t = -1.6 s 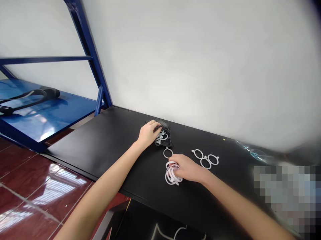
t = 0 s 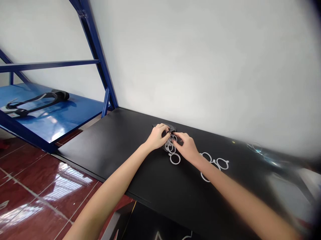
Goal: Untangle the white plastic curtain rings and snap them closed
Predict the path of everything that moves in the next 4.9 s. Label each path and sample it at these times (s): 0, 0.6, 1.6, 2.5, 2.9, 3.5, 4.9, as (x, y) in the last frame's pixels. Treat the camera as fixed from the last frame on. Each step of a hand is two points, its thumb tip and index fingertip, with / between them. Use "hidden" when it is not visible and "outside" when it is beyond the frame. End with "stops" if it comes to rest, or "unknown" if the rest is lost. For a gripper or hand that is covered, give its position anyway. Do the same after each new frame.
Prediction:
white plastic curtain ring: (175, 159) (178, 165) (178, 147) hidden hidden hidden hidden
white plastic curtain ring: hidden hidden (172, 155) (172, 155) (172, 155) (172, 155) (170, 142)
right hand: (174, 140)/(172, 135) (179, 171)/(180, 173) (178, 151)/(178, 151) (166, 140)/(167, 139) (182, 151)/(182, 149) (169, 143)/(165, 146) (171, 134)/(170, 136)

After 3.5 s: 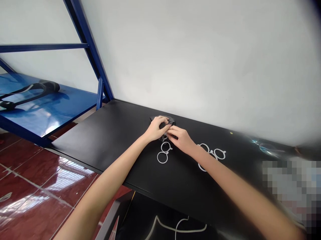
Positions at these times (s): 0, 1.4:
white plastic curtain ring: (166, 147) (169, 134)
right hand: (167, 135)/(163, 137) (169, 125)/(168, 128)

